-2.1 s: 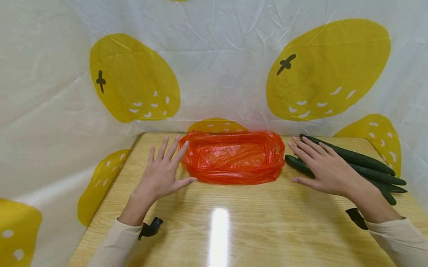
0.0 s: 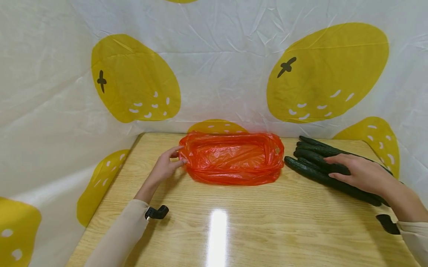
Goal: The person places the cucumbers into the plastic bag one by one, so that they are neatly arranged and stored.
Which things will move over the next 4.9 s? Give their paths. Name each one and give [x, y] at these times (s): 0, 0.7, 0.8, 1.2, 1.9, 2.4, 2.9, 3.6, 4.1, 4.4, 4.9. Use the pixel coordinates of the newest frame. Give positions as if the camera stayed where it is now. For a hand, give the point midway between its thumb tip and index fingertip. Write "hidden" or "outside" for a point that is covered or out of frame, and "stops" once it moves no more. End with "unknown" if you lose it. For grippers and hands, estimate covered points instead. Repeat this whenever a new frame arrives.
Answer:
dark green cucumber: [338, 171] [338, 171] [338, 171] [338, 171] [338, 170] [337, 168] [332, 165] [316, 155] [305, 151] [297, 148] [284, 145]
right hand: [334, 169] [340, 170] [340, 170] [340, 171] [337, 169] [335, 168] [330, 164] [315, 155] [302, 150] [295, 148] [281, 146]

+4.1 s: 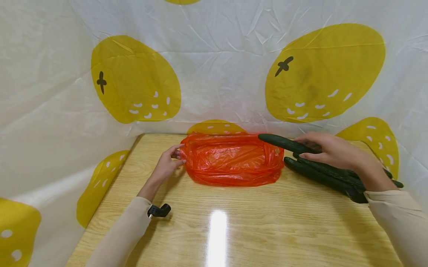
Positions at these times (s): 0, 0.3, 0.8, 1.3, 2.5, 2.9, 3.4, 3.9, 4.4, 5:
dark green cucumber: [305, 151] [297, 148] [283, 145] [269, 145] [245, 142] [238, 145] [233, 148] [233, 151] [231, 157] [230, 162]
right hand: [302, 150] [295, 148] [281, 146] [268, 147] [241, 144] [235, 146] [233, 148] [232, 151] [229, 158] [228, 163]

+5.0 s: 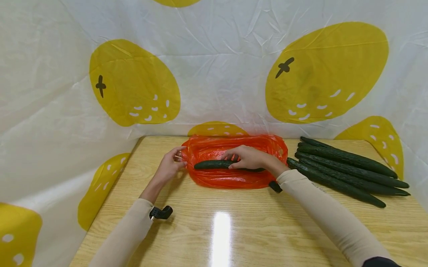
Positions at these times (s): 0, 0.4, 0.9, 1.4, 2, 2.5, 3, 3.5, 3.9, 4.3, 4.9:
right hand: [229, 165] [230, 168] [233, 168] [235, 167] [236, 170] [243, 168] [262, 166] [278, 167] [288, 167] [302, 165] [322, 157]

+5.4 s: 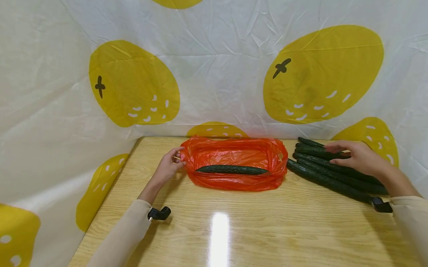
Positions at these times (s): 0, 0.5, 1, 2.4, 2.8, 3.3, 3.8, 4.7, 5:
dark green cucumber: [346, 158] [346, 158] [346, 158] [344, 157] [342, 157] [337, 155] [328, 151] [308, 148] [302, 146]
right hand: [334, 155] [339, 153] [338, 154] [336, 156] [334, 155] [331, 152] [325, 148] [305, 145] [297, 144]

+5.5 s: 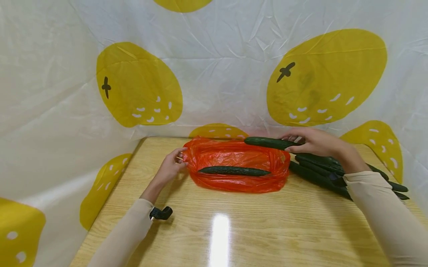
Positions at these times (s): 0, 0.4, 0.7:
dark green cucumber: [292, 146] [282, 147] [274, 147]
right hand: [287, 144] [278, 146] [270, 146]

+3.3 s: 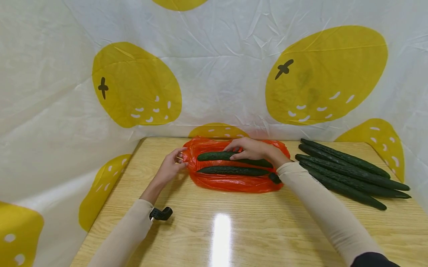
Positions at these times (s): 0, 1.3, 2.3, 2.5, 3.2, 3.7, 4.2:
right hand: [230, 156] [227, 161] [231, 160] [232, 160] [233, 161] [235, 162] [242, 163]

